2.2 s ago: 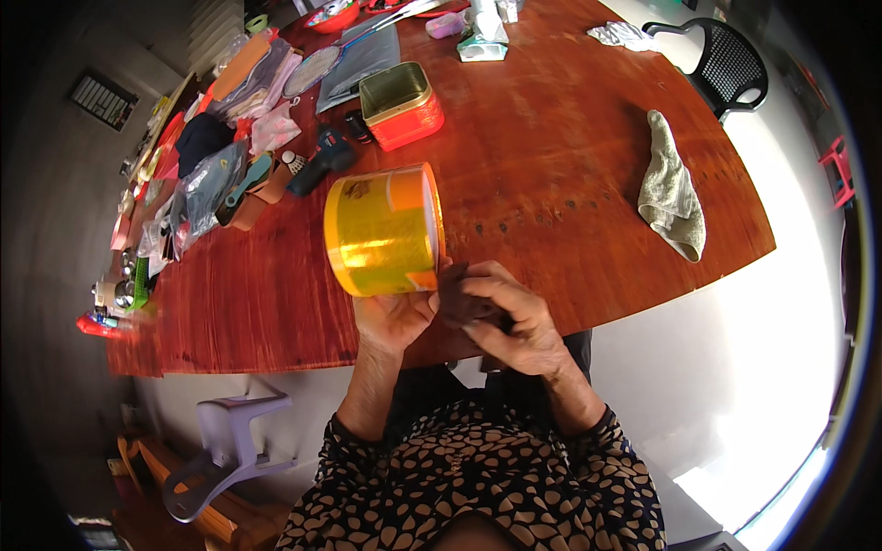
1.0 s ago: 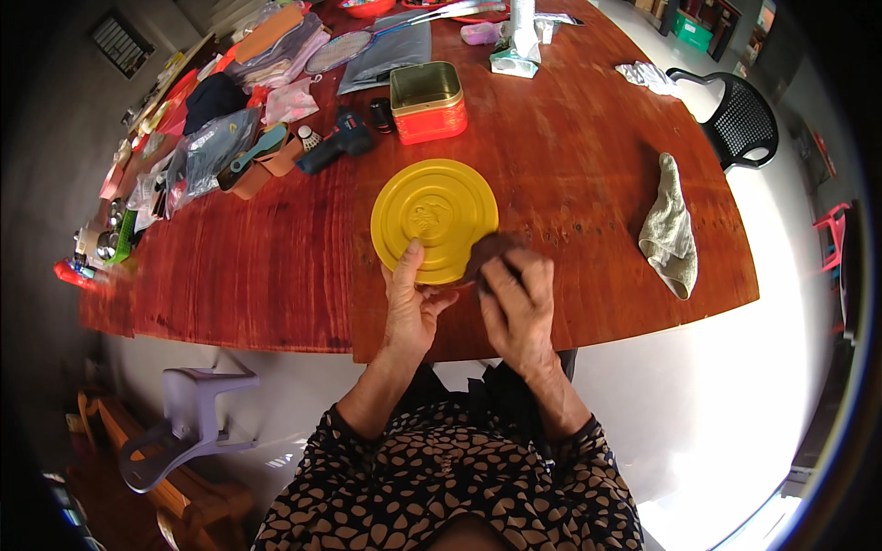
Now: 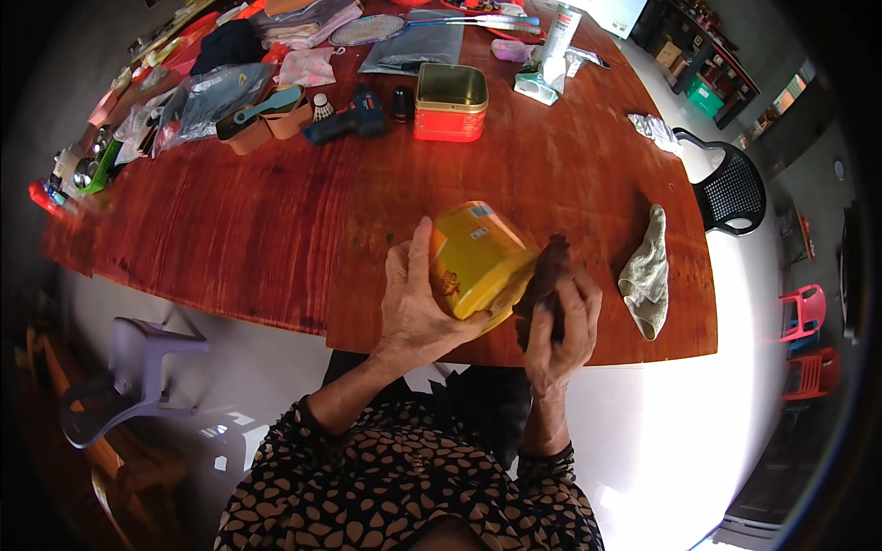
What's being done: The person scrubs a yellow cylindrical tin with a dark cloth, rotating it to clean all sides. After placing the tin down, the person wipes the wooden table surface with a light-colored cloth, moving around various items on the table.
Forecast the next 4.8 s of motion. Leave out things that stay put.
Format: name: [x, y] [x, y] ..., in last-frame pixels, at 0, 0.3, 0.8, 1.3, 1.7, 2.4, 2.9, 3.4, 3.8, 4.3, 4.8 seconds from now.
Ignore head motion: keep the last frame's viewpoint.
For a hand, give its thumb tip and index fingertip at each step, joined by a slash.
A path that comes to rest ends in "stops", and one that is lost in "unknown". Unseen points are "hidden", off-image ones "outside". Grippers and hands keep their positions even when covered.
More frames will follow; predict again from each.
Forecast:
yellow cylindrical tin: [481, 260] [484, 276] [483, 290] [482, 288] [478, 292] [498, 285] [505, 287] [529, 277] [509, 285] [507, 284] [467, 283]
dark brown cloth: [546, 280] [509, 285] [499, 291] [466, 292] [513, 277] [532, 277] [541, 276] [499, 262] [538, 267] [553, 295] [507, 277]
left hand: [485, 312]/[424, 220] [485, 327]/[446, 229] [477, 335]/[453, 243] [473, 337]/[448, 245] [477, 336]/[444, 242] [494, 336]/[461, 248] [497, 335]/[469, 247] [504, 328]/[480, 242] [502, 330]/[480, 243] [494, 332]/[471, 247] [455, 339]/[432, 261]
right hand: [541, 302]/[547, 274] [521, 318]/[523, 282] [505, 320]/[508, 293] [472, 326]/[473, 306] [515, 287]/[517, 264] [535, 283]/[536, 260] [541, 267]/[542, 245] [496, 300]/[494, 280] [539, 261]/[540, 237] [554, 308]/[564, 280] [513, 310]/[522, 279]

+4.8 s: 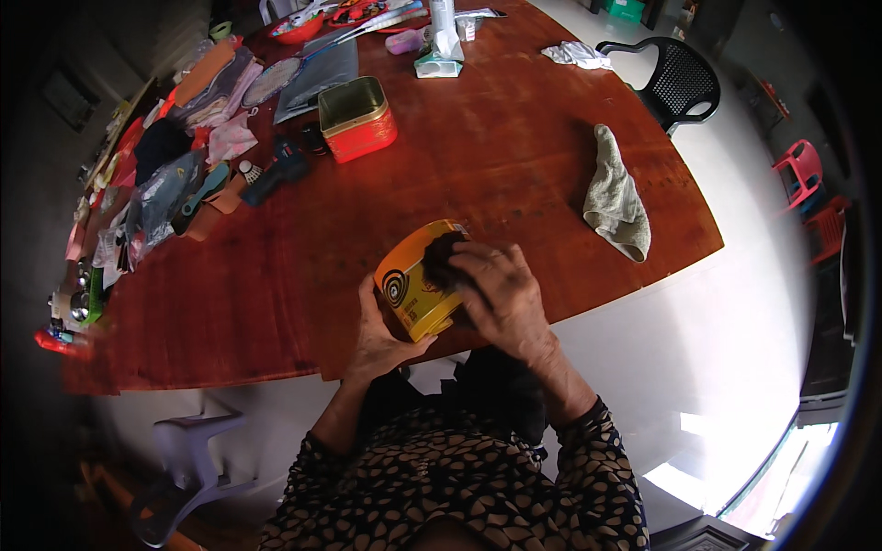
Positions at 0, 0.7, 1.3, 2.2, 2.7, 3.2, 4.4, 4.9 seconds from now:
yellow cylindrical tin: [423, 280] [387, 282] [395, 291] [399, 272] [378, 262] [366, 260] [384, 243] [378, 234]
dark brown cloth: [445, 262] [426, 259] [411, 275] [435, 249] [431, 266] [413, 294] [412, 298] [378, 292]
left hand: [433, 336]/[384, 272] [344, 293]/[385, 259] [345, 299]/[396, 270] [347, 290]/[402, 259] [360, 286]/[405, 260] [357, 285]/[403, 259] [342, 277]/[390, 252] [341, 282]/[388, 256]
right hand: [465, 290]/[459, 258] [438, 273]/[431, 243] [410, 259]/[399, 233] [445, 232]/[443, 204] [431, 290]/[445, 234] [423, 311]/[414, 277] [434, 311]/[424, 277] [392, 320]/[370, 290]

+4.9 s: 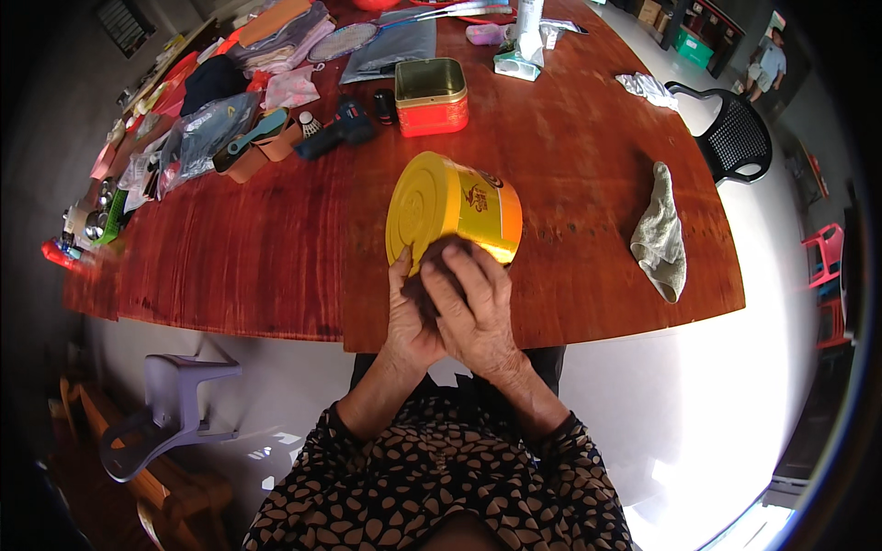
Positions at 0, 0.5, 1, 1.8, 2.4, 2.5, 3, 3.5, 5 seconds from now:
yellow cylindrical tin: [452, 215] [446, 227] [441, 221] [469, 214] [525, 127] [519, 122] [509, 102] [502, 89] [502, 89]
dark brown cloth: [436, 273] [521, 261] [461, 317] [520, 291] [533, 209] [530, 196] [526, 155] [511, 146] [407, 209]
left hand: [396, 254]/[448, 239] [420, 264]/[471, 255] [396, 253]/[441, 236] [429, 243]/[452, 236] [504, 134]/[497, 152] [502, 125]/[496, 145] [500, 102]/[487, 134] [491, 112]/[479, 137] [408, 234]/[407, 209]
right hand: [441, 304]/[430, 270] [534, 258]/[540, 233] [483, 297]/[474, 282] [527, 294]/[519, 271] [538, 209]/[543, 186] [534, 194]/[539, 174] [523, 156]/[519, 138] [519, 155]/[530, 134] [624, 214]/[636, 192]

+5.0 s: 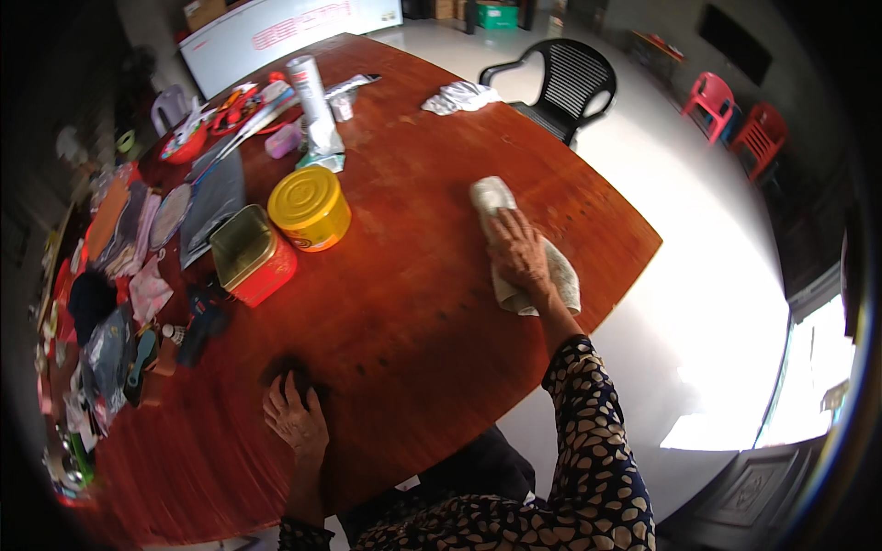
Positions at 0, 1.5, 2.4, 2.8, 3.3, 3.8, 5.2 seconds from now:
dark brown cloth: [289, 379] [286, 387] [289, 413] [291, 365] [318, 301] [326, 300] [326, 300]
beige wiping towel: [524, 251] [459, 282] [438, 267] [502, 251] [502, 237] [501, 166] [610, 267]
left hand: [307, 392]/[292, 372] [315, 413]/[304, 392] [326, 434]/[312, 417] [311, 382]/[306, 370] [339, 320]/[324, 310] [426, 304]/[381, 282] [428, 302]/[370, 273]
right hand: [491, 249]/[491, 221] [424, 301]/[410, 273] [412, 293]/[394, 269] [477, 268]/[461, 245] [482, 251]/[466, 228] [472, 167]/[470, 150] [601, 274]/[605, 241]

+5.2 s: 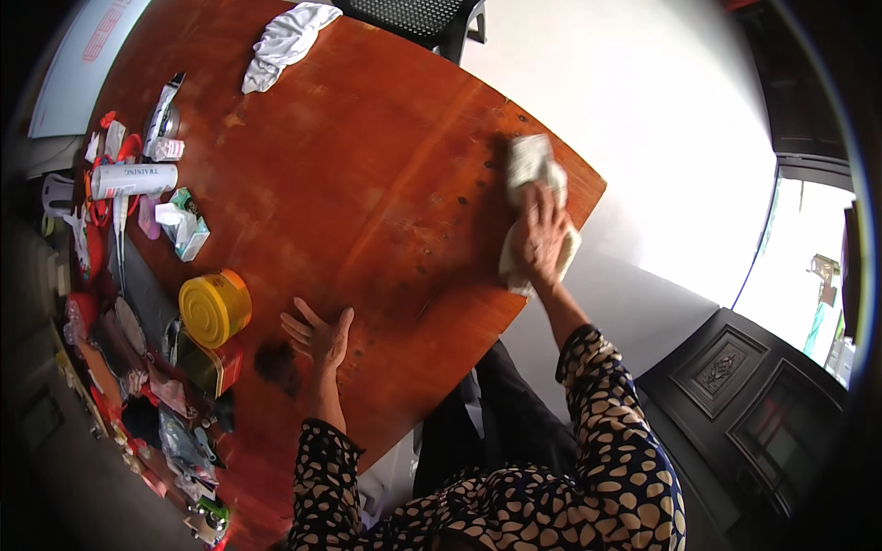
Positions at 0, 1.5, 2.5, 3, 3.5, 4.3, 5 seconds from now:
beige wiping towel: [537, 216] [390, 176] [315, 145] [308, 231] [455, 294] [343, 113] [401, 54]
left hand: [351, 309]/[293, 300] [371, 320]/[308, 309] [390, 327]/[320, 315] [385, 322]/[316, 307] [392, 329]/[312, 300] [389, 332]/[313, 313] [401, 256]/[337, 260]
right hand: [527, 226]/[528, 188] [371, 198]/[342, 171] [300, 173]/[275, 158] [299, 270]/[267, 256] [450, 323]/[413, 316] [326, 145]/[300, 126] [381, 69]/[365, 46]

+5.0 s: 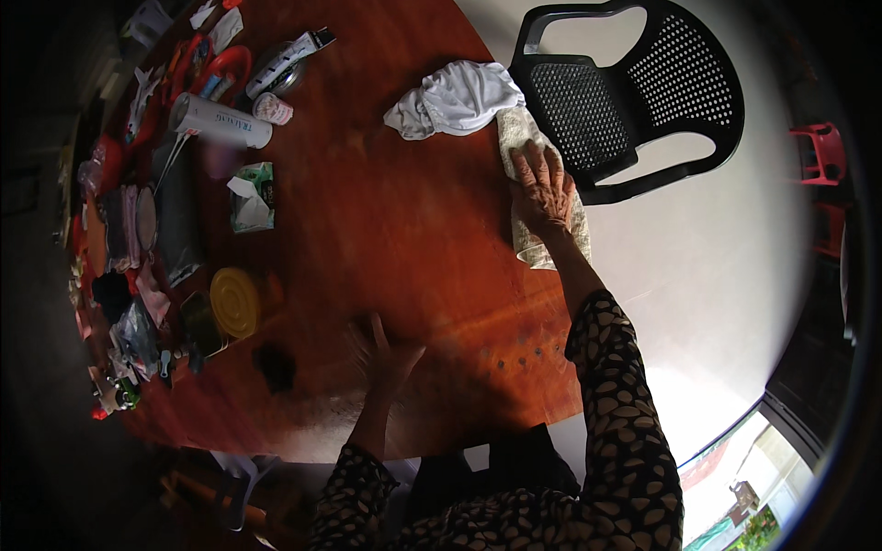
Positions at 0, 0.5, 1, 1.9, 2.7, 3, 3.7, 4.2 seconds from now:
dark brown cloth: [274, 365] [274, 365] [279, 358] [367, 338] [367, 351] [358, 365] [345, 349] [345, 349]
beige wiping towel: [543, 190] [501, 279] [364, 366] [542, 278] [524, 318] [509, 261] [406, 388] [359, 348]
left hand: [425, 347]/[372, 313] [407, 352]/[361, 321] [298, 368]/[270, 350] [382, 346]/[371, 329] [394, 353]/[377, 337] [383, 360]/[368, 344] [339, 397]/[311, 402] [333, 429]/[310, 442]
right hand: [517, 187]/[520, 156] [479, 272]/[488, 241] [346, 382]/[330, 358] [513, 278]/[511, 250] [503, 345]/[488, 319] [486, 273]/[476, 244] [398, 403]/[375, 387] [343, 346]/[331, 322]

